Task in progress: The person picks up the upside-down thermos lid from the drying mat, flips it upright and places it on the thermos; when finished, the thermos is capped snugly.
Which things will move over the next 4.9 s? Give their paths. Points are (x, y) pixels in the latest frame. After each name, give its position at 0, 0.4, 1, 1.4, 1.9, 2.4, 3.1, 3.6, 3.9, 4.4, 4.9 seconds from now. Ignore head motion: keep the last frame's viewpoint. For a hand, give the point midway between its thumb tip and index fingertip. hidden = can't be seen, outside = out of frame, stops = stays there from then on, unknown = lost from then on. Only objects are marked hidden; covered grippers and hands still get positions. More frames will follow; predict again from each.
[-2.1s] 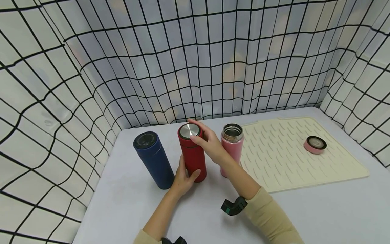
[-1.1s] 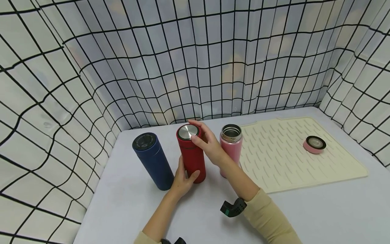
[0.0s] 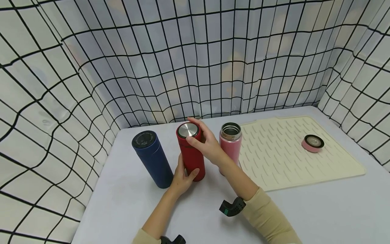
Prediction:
left hand: (186, 158) (186, 158) (187, 159) (187, 159) (188, 159) (188, 159) (188, 159) (185, 158) (185, 163) (209, 169) (216, 158)
right hand: (181, 128) (179, 130) (179, 133) (180, 130) (180, 130) (180, 133) (181, 135) (189, 141) (201, 146) (255, 144) (291, 140)

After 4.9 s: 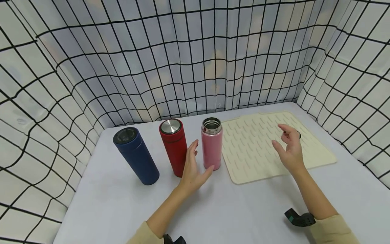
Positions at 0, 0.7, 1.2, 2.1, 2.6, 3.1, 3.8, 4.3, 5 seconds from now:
pink thermos lid with steel top: (296, 136) (291, 136) (290, 136) (291, 134) (273, 125) (247, 123) (229, 118) (218, 117) (211, 122)
left hand: (199, 153) (206, 141) stops
right hand: (268, 133) (282, 133) (281, 133) (284, 132) (263, 122) (241, 119) (220, 119) (207, 115) (199, 122)

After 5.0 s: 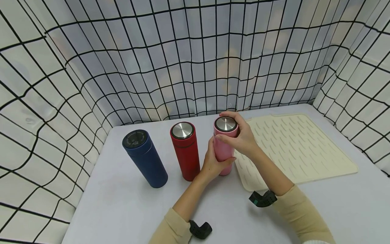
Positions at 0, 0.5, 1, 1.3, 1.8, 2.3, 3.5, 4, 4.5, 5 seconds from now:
right hand: (212, 126) (216, 124) (216, 122) (219, 121) (218, 120) (218, 119) (216, 122) (214, 125) (217, 128) (217, 127)

